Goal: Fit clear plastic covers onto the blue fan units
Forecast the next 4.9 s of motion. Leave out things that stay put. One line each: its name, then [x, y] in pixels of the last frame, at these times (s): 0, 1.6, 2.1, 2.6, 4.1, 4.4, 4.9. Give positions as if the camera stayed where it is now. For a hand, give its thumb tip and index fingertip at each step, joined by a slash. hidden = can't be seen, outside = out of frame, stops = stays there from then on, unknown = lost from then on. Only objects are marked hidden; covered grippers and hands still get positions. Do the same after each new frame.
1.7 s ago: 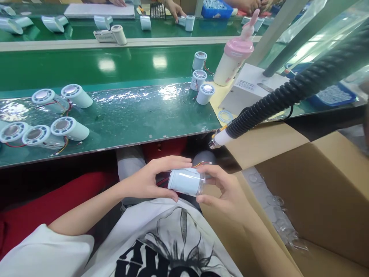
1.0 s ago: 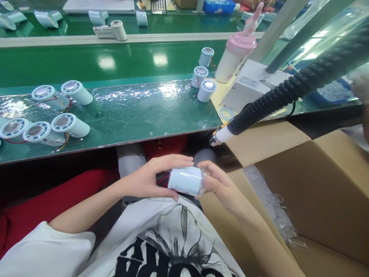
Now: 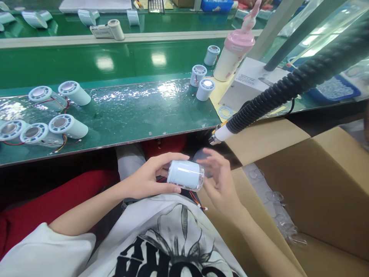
light blue fan unit: [184, 175] hidden [185, 49] stops
light blue fan unit: [198, 75] [198, 75] [195, 67] [162, 128] [182, 171] [181, 173] [182, 175]
clear plastic cover: [191, 176] hidden [185, 51] stops
clear plastic cover: hidden hidden [251, 167] [226, 180] [187, 171] [187, 173] [188, 175]

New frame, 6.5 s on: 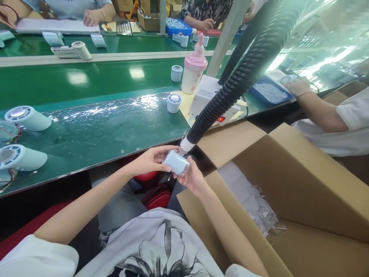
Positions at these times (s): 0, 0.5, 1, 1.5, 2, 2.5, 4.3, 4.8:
light blue fan unit: [176, 162] [159, 182] [155, 192] [156, 188] [157, 193] [155, 196] hidden [156, 65]
clear plastic cover: [180, 165] [172, 185] [169, 193] [169, 189] [155, 194] [148, 196] hidden [156, 69]
left hand: [171, 171]/[179, 148] [155, 200]/[162, 176] [153, 211]/[164, 205] [156, 216]/[166, 169] [155, 214]/[166, 179] [152, 218]/[164, 177] unknown
right hand: [187, 156]/[173, 164] [181, 166]/[179, 179] [182, 172]/[178, 186] [180, 169]/[172, 182] [179, 171]/[162, 200] [175, 204]/[168, 180] [231, 155]/[224, 158] unknown

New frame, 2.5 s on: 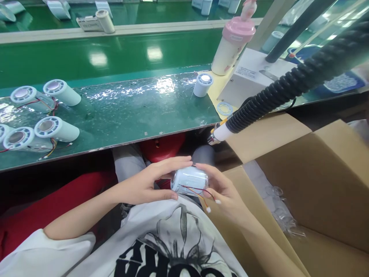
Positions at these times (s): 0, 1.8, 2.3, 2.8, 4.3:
light blue fan unit: [189, 181] hidden [193, 26] [206, 46] [206, 46]
light blue fan unit: [202, 85] [202, 85] [202, 85] [198, 81] [178, 168]
clear plastic cover: [194, 182] hidden [189, 35] [191, 37] [191, 37]
clear plastic cover: hidden hidden hidden [269, 165] [184, 170]
right hand: [203, 192]/[196, 166] [264, 149]/[252, 151] unknown

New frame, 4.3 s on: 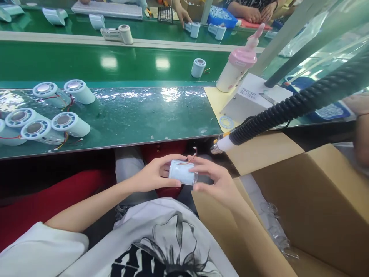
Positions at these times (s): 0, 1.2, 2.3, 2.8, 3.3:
light blue fan unit: [182, 172] [201, 151] [180, 183] [181, 185] [181, 186]
clear plastic cover: [188, 174] [206, 155] [187, 184] [188, 186] [188, 188]
left hand: [182, 187]/[187, 160] [200, 158]/[201, 142] [170, 202]/[187, 166] [170, 204]/[187, 168] [169, 206]/[187, 170]
right hand: [190, 183]/[189, 173] [201, 167]/[209, 156] [191, 196]/[191, 174] [194, 181]/[191, 176] [195, 170]/[186, 181]

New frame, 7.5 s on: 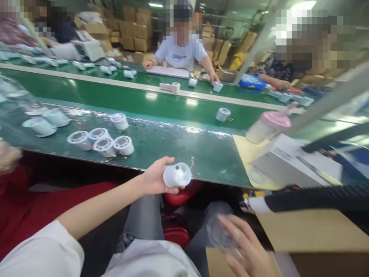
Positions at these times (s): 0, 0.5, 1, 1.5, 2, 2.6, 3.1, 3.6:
light blue fan unit: [177, 175] [196, 207] [203, 215] [203, 222] [204, 225] [204, 229] [203, 229] [203, 220]
clear plastic cover: hidden [203, 214] [209, 219] [209, 226] [211, 230] [212, 233] [210, 233] [208, 224]
left hand: [180, 161]/[185, 175] [203, 219]/[204, 201] [201, 233]/[211, 202] [198, 243]/[213, 205] [195, 249]/[215, 208] [193, 249]/[214, 211] [193, 248]/[214, 215] [199, 236]/[209, 205]

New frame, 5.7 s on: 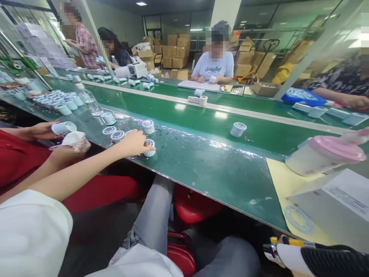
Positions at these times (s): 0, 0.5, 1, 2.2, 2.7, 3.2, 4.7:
light blue fan unit: [149, 148] [166, 155] [190, 201] [213, 245] [213, 252] stops
clear plastic cover: hidden hidden outside [220, 253] [219, 261] [218, 262] [219, 264]
left hand: [155, 149]/[142, 147] [176, 163]/[171, 150] [197, 182]/[198, 199] [206, 257]/[223, 228] [197, 273]/[227, 237] [192, 270]/[224, 237] [193, 269]/[223, 242]

